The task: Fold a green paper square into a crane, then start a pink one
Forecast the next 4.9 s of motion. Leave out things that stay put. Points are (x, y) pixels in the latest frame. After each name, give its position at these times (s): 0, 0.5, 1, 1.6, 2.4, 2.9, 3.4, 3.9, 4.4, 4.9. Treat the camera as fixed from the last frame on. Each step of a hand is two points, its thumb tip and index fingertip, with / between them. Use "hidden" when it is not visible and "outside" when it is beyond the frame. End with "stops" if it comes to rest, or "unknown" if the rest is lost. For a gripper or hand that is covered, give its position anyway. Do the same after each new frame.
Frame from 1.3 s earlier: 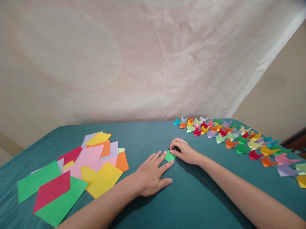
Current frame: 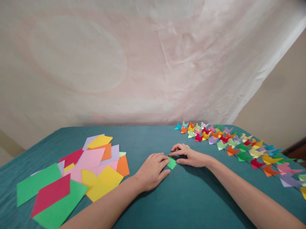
left hand: (170, 173)/(173, 162) (166, 169)/(172, 165) (169, 173)/(174, 165) (169, 172)/(173, 165) (167, 167)/(171, 162) (169, 167)/(170, 158) (170, 169)/(169, 160) (169, 161)/(169, 154) (169, 157)/(171, 162) (168, 159)/(171, 162)
right hand: (178, 163)/(169, 156) (177, 163)/(169, 156) (178, 164)/(169, 156) (177, 167)/(168, 156) (172, 165)/(175, 162) (173, 165)/(174, 160) (172, 166)/(173, 161) (174, 160)/(174, 157) (176, 158)/(175, 158) (175, 159)/(174, 161)

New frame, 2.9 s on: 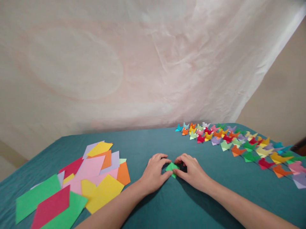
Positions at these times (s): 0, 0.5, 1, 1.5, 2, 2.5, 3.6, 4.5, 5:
left hand: (171, 173)/(172, 163) (172, 175)/(171, 165) (170, 167)/(170, 159) (170, 163)/(173, 168) (170, 164)/(172, 167) (171, 167)/(173, 169) (174, 170)/(174, 174) (171, 167)/(171, 170) (171, 166)/(171, 169)
right hand: (175, 170)/(176, 165) (175, 172)/(175, 166) (176, 166)/(175, 162) (177, 163)/(176, 163) (176, 165)/(176, 166) (176, 165)/(175, 168) (176, 167)/(176, 173) (175, 166)/(173, 164) (172, 171)/(175, 173)

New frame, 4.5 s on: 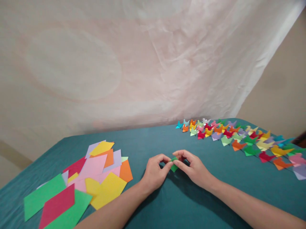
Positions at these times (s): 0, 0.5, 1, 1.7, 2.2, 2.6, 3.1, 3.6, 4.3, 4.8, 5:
small folded green paper: (174, 165) (176, 162) (175, 160) (174, 164) (175, 166) (174, 164) (172, 162) (172, 162) (174, 166) (181, 158) (182, 158)
left hand: (172, 163)/(172, 166) (172, 162)/(172, 165) (171, 160)/(172, 164) (172, 161)/(171, 166) (173, 163)/(172, 167) (172, 162)/(171, 166) (170, 160)/(170, 164) (170, 160)/(169, 164) (172, 164)/(172, 168) (171, 163)/(171, 168) (172, 162)/(172, 159)
right hand: (176, 162)/(174, 160) (174, 167)/(177, 169) (174, 168)/(174, 170) (176, 159)/(174, 159) (176, 159)/(177, 163) (177, 160)/(175, 164) (177, 160)/(176, 164) (177, 161)/(178, 165) (176, 161)/(175, 163) (182, 151)/(182, 156) (183, 150)/(184, 155)

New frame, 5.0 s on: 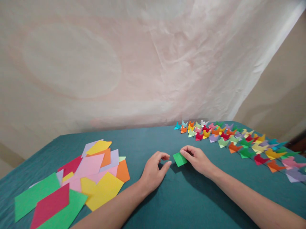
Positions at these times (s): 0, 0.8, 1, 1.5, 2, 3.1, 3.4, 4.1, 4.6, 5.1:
small folded green paper: (180, 159) (174, 163) (173, 162) (174, 163) (176, 167) stops
left hand: (170, 163)/(170, 160) (174, 170)/(172, 157) (173, 168)/(170, 156) (169, 166)/(171, 157) (170, 175)/(177, 169) (173, 177)/(178, 171) (173, 178)/(178, 170) (173, 174)/(178, 165) (169, 181)/(174, 169) (171, 177)/(175, 165)
right hand: (182, 151)/(182, 156) (177, 156)/(176, 160) (178, 155)/(177, 159) (179, 157)/(180, 162) (180, 161)/(179, 163) (179, 172)/(178, 163) (181, 175)/(177, 166) (180, 185)/(176, 175) (181, 184)/(177, 177) (182, 178)/(177, 176)

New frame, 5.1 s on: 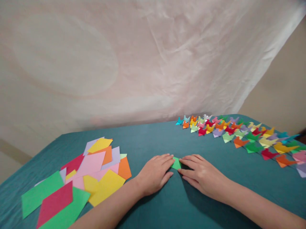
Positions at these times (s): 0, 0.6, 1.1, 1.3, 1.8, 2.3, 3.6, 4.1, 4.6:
left hand: (172, 174)/(177, 162) (172, 174)/(178, 165) (173, 173)/(177, 170) (173, 175)/(177, 172) (173, 176)/(177, 175) (177, 186)/(179, 171) (184, 196)/(179, 169) stops
right hand: (184, 175)/(178, 173) (182, 171)/(176, 168) (183, 168)/(180, 169) (184, 168)/(182, 171) (184, 166)/(183, 170) stops

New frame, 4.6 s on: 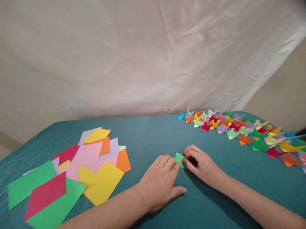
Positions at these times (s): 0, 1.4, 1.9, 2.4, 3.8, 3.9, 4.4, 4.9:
left hand: (188, 192)/(182, 165) (188, 192)/(182, 165) (188, 192)/(181, 164) (189, 193)/(182, 164) (185, 183)/(178, 165) (180, 178)/(176, 165) (173, 170)/(182, 164) (178, 174)/(183, 164)
right hand: (187, 160)/(187, 164) (193, 169)/(182, 165) (192, 168)/(182, 164) (194, 170)/(183, 166) (195, 169)/(183, 166) stops

